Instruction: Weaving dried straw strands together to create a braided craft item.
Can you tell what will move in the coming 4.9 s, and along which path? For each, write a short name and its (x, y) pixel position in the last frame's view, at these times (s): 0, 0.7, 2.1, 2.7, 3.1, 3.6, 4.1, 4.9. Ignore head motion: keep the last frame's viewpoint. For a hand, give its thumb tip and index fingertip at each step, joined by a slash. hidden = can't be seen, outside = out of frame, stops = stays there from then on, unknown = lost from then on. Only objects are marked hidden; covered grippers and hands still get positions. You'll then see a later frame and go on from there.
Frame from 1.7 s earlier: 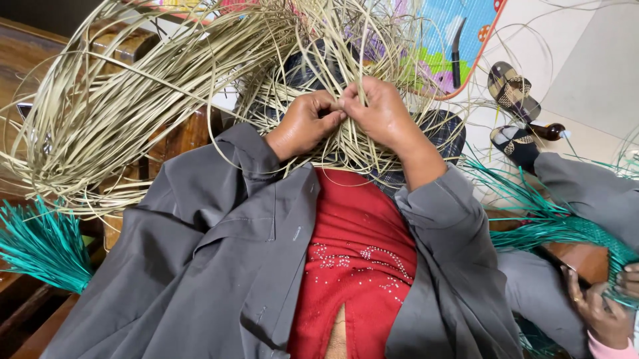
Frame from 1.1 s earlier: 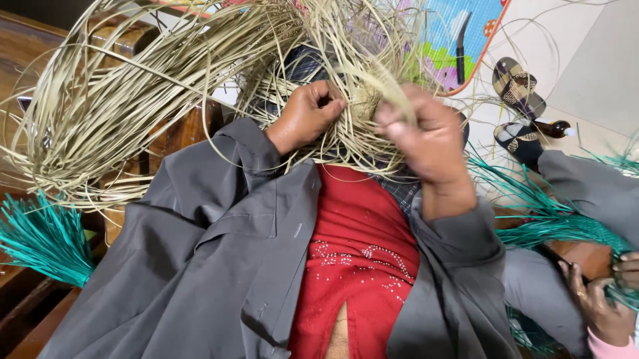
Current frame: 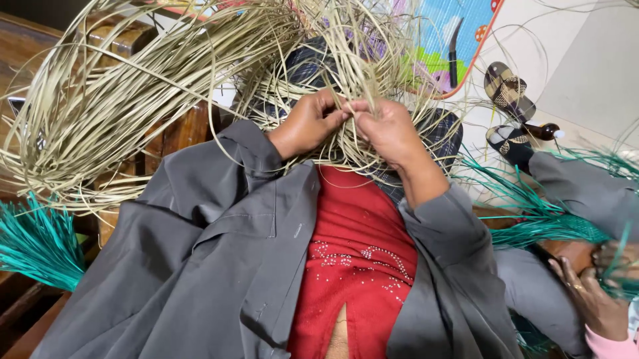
right hand: (358, 118)/(348, 108) (359, 109)/(358, 99) (354, 112)/(356, 110) (357, 127)/(362, 126) (386, 123)/(388, 124) (348, 135)/(352, 137) (363, 103)/(352, 91) (355, 105)/(355, 97)

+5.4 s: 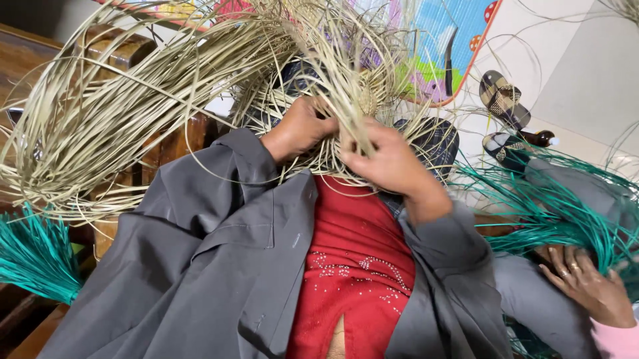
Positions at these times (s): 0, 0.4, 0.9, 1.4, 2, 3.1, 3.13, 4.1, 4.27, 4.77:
woven straw piece with loose strands: (357, 112) (355, 110) (357, 115) (355, 118) (355, 126) (357, 110) (357, 110) (353, 106) (354, 103) (365, 103)
left hand: (342, 120)/(343, 113) (340, 121)/(343, 114) (341, 122)/(342, 118) (345, 130)/(344, 122) (345, 128)/(350, 122) (343, 125)/(345, 121) (343, 124)/(345, 120) (310, 43)/(305, 53) outside (161, 265)/(225, 181)
right hand: (348, 156)/(351, 151) (351, 139)/(360, 150) (344, 135)/(347, 134) (346, 118)/(344, 113) (352, 118)/(353, 113) unknown

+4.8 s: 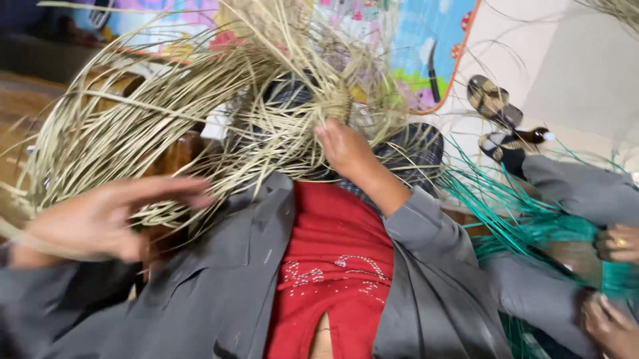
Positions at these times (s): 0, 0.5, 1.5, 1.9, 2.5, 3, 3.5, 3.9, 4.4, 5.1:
woven straw piece with loose strands: (334, 105) (327, 111) (318, 117) (311, 106) (317, 98) (327, 133) (353, 149) (349, 136) (362, 144) (376, 150)
left hand: (138, 263)/(203, 186) (86, 208)/(66, 198) (193, 232)/(153, 200) (192, 223)/(149, 194) (198, 211)/(161, 177) (215, 204)/(188, 175) (258, 175)/(246, 150) (254, 173)/(235, 150) (183, 247)/(169, 215) (369, 154)/(366, 152)
right hand: (319, 133)/(330, 135) (309, 136)/(321, 143) (309, 148)/(325, 153) (307, 136)/(321, 139) (311, 125)/(325, 130) (322, 163)/(326, 161) (344, 171)/(342, 175) (342, 160)/(344, 162) (346, 174)/(353, 177) (357, 173)/(365, 175)

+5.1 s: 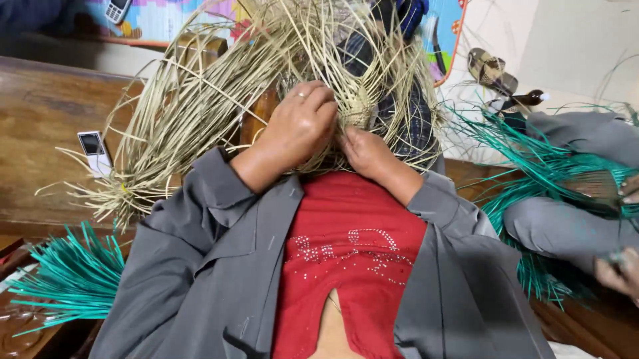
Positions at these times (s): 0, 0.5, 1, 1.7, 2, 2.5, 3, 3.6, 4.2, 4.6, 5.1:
woven straw piece with loose strands: (354, 108) (354, 108) (355, 97) (365, 98) (359, 101) (360, 108) (378, 110) (374, 108) (349, 103) stops
left hand: (339, 107)/(336, 104) (332, 122)/(327, 118) (339, 113)/(330, 121) (350, 107)/(349, 105) (358, 117)/(356, 114) (355, 123)/(352, 121) (355, 123)/(340, 128) (365, 119)/(364, 120) (325, 127)/(324, 124) (325, 121)/(319, 126) (324, 112)/(320, 120)
right hand: (339, 140)/(349, 143) (334, 140)/(345, 141) (334, 131)/(345, 132) (372, 106)/(368, 102) (354, 111)/(354, 101) (359, 114)/(359, 114) (229, 214)/(209, 207) (376, 112)/(373, 84) (338, 108)/(353, 81) (341, 119)/(342, 109) (343, 120)/(341, 110)

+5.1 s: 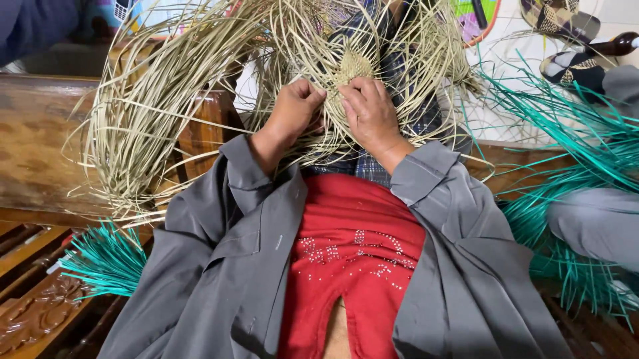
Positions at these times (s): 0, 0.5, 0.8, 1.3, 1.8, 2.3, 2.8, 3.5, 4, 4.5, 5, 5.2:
left hand: (324, 91)/(321, 102) (332, 90)/(328, 91) (327, 85)/(331, 82) (327, 86)/(329, 81) (324, 80)/(318, 86) (319, 73)/(313, 82) (327, 90)/(315, 74) (304, 88)/(300, 82) (122, 217)/(115, 219) (307, 91)/(297, 88) (294, 109)/(304, 101) (295, 104)/(304, 91)
right hand: (343, 98)/(340, 88) (344, 98)/(341, 89) (348, 98)/(343, 84) (348, 97)/(341, 82) (342, 98)/(329, 81) (342, 100)/(324, 87) (345, 104)/(335, 99) (345, 103)/(327, 89) stops

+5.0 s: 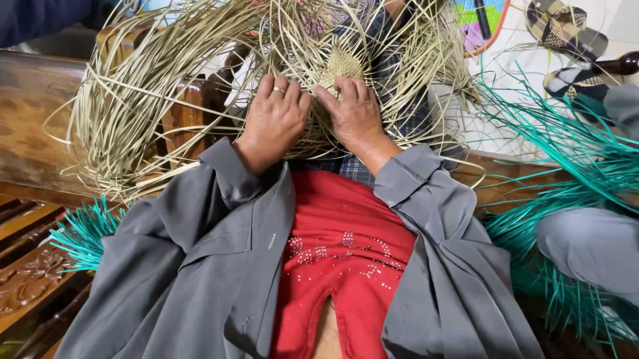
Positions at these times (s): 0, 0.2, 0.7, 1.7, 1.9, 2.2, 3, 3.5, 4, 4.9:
woven straw piece with loose strands: (341, 70) (342, 70) (344, 72) (339, 71) (339, 71) (337, 69) (330, 81) stops
left hand: (286, 107)/(297, 100) (287, 103)/(297, 90) (292, 105)/(290, 107) (309, 97)/(309, 102) (308, 96)/(309, 103) (313, 98)/(315, 102) (321, 99)/(320, 105) (318, 96)/(318, 105) (317, 96)/(317, 103) (316, 92)/(322, 95)
right hand: (333, 100)/(314, 86) (332, 102)/(317, 86) (333, 104)/(316, 86) (335, 100)/(315, 84) (335, 101)/(316, 84) (343, 93)/(328, 80) (318, 98)/(322, 85) (318, 94)/(327, 89) (313, 78)/(314, 64) (310, 87)/(312, 80)

